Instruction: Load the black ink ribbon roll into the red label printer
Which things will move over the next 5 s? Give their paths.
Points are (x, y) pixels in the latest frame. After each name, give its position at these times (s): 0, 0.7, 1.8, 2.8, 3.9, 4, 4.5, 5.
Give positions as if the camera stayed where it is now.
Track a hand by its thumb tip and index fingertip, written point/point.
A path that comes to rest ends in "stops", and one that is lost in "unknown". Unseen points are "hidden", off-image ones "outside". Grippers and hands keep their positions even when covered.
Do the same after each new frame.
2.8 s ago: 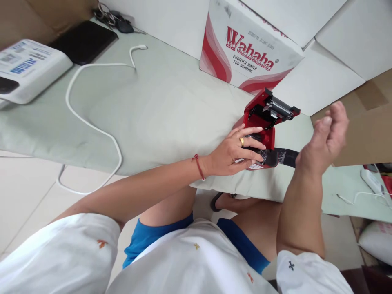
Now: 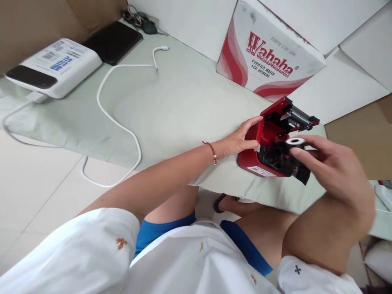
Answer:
black ink ribbon roll: (294, 150) (298, 174) (294, 186) stops
black ink ribbon roll: hidden hidden (349, 191) (275, 146) hidden hidden hidden hidden
left hand: (261, 147)/(265, 119) (259, 147)/(264, 120) (260, 147)/(266, 120) (261, 147)/(266, 120) (262, 131)/(270, 137) (262, 131)/(268, 139) (260, 146)/(265, 119) (262, 148)/(264, 113)
right hand: (289, 149)/(289, 142) (300, 161)/(301, 157) (331, 183)/(311, 171) (267, 141)/(262, 133) (303, 161)/(287, 151) (302, 161)/(287, 152) (283, 168)/(276, 157) (275, 177)/(271, 169)

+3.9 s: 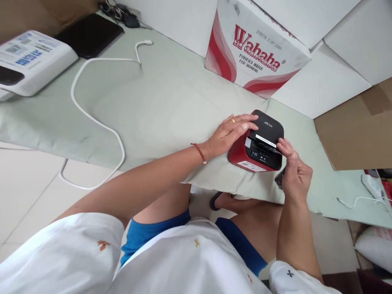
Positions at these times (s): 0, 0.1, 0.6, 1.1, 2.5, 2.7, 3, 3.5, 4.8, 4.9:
black ink ribbon roll: (280, 178) (280, 178) (280, 178) (280, 178) (280, 178) (280, 178) (280, 178) (287, 173) (230, 135) (230, 135)
black ink ribbon roll: hidden hidden hidden hidden (322, 150) (313, 167) (282, 162) hidden hidden hidden
left hand: (249, 124)/(258, 131) (248, 124)/(257, 133) (248, 141)/(254, 113) (250, 142)/(252, 107) (248, 142)/(253, 118) stops
right hand: (290, 153)/(275, 145) (290, 153)/(276, 145) (271, 161)/(264, 151) (264, 171)/(259, 162) (320, 154)/(313, 146) (290, 161)/(286, 156) (280, 160)/(281, 154) (287, 166)/(295, 161) (258, 135)/(254, 125) (255, 137)/(249, 126)

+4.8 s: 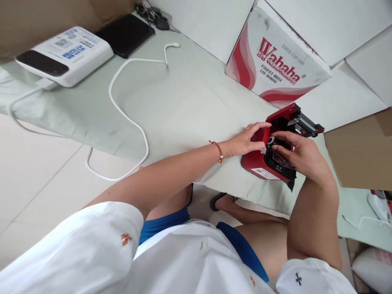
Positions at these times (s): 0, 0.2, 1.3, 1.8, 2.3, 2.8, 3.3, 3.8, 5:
red label printer with hinged lid: (268, 154) (267, 154) (273, 152) (271, 150) (274, 149) (275, 150) (272, 150) (268, 152) (268, 153)
black ink ribbon roll: (279, 149) (275, 149) (284, 166) (286, 166) hidden hidden hidden (281, 156) (300, 190)
left hand: (263, 148)/(272, 127) (263, 148)/(272, 127) (271, 174)/(278, 174) (274, 175)/(275, 174) (273, 160)/(287, 148) (268, 149)/(281, 146) (268, 150)/(272, 113) (263, 151)/(271, 121) (264, 149)/(272, 126)
right hand: (273, 145)/(268, 135) (269, 146)/(264, 135) (297, 158)/(296, 143) (333, 153)/(308, 133) (291, 162)/(297, 147) (294, 162)/(296, 147) (272, 183)/(270, 168) (285, 145)/(277, 142) (303, 183)/(303, 180)

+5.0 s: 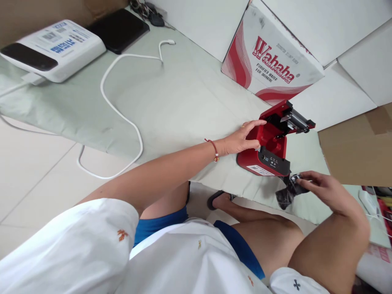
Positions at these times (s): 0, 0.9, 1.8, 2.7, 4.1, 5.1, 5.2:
black ink ribbon roll: (294, 186) (280, 191) stops
right hand: (297, 180)/(297, 177) (273, 166)/(274, 160) (268, 142)/(263, 142) (271, 141)/(267, 136) (271, 143)/(266, 134) (268, 146)/(261, 145) (269, 146)/(261, 144)

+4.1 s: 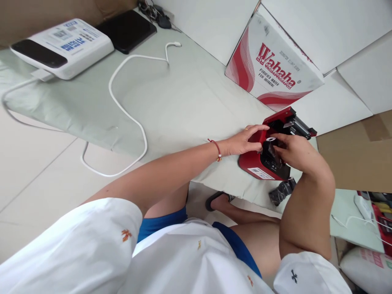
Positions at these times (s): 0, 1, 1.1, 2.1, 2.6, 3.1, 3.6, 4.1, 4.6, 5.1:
black ink ribbon roll: (271, 149) (269, 148) (274, 149) (272, 155) (271, 158) (272, 164) (271, 162) (276, 165) hidden hidden
left hand: (261, 150)/(270, 130) (260, 149)/(270, 130) (261, 150)/(270, 130) (261, 150)/(270, 130) (266, 153)/(270, 138) (264, 172)/(275, 158) (267, 171)/(283, 146) (267, 173)/(285, 148) (270, 154)/(276, 145) (259, 150)/(264, 119)
right hand: (272, 146)/(267, 138) (269, 149)/(262, 148) (270, 149)/(261, 147) (269, 143)/(262, 144) (268, 182)/(271, 165) (326, 152)/(320, 145) (332, 140)/(317, 132) (305, 157)/(286, 148) (291, 159)/(278, 151) (271, 178)/(268, 167)

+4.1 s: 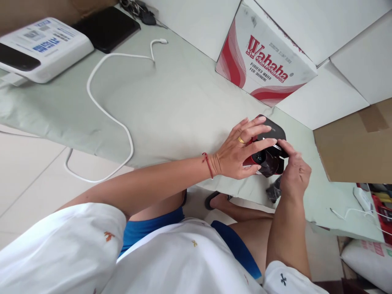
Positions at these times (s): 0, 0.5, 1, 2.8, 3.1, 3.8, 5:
black ink ribbon roll: (274, 190) (274, 190) (274, 190) (274, 190) (274, 190) (282, 185) (262, 145)
black ink ribbon roll: (268, 162) hidden hidden (298, 151) (277, 172) (280, 163) hidden
left hand: (260, 170)/(277, 144) (262, 150)/(269, 141) (252, 146)/(256, 114) (254, 148)/(262, 128) stops
right hand: (297, 151)/(279, 143) (284, 154)/(271, 147) (264, 175)/(260, 164) (309, 148)/(311, 154) (268, 158)/(268, 156) (284, 179)/(287, 175) (262, 145)/(258, 136)

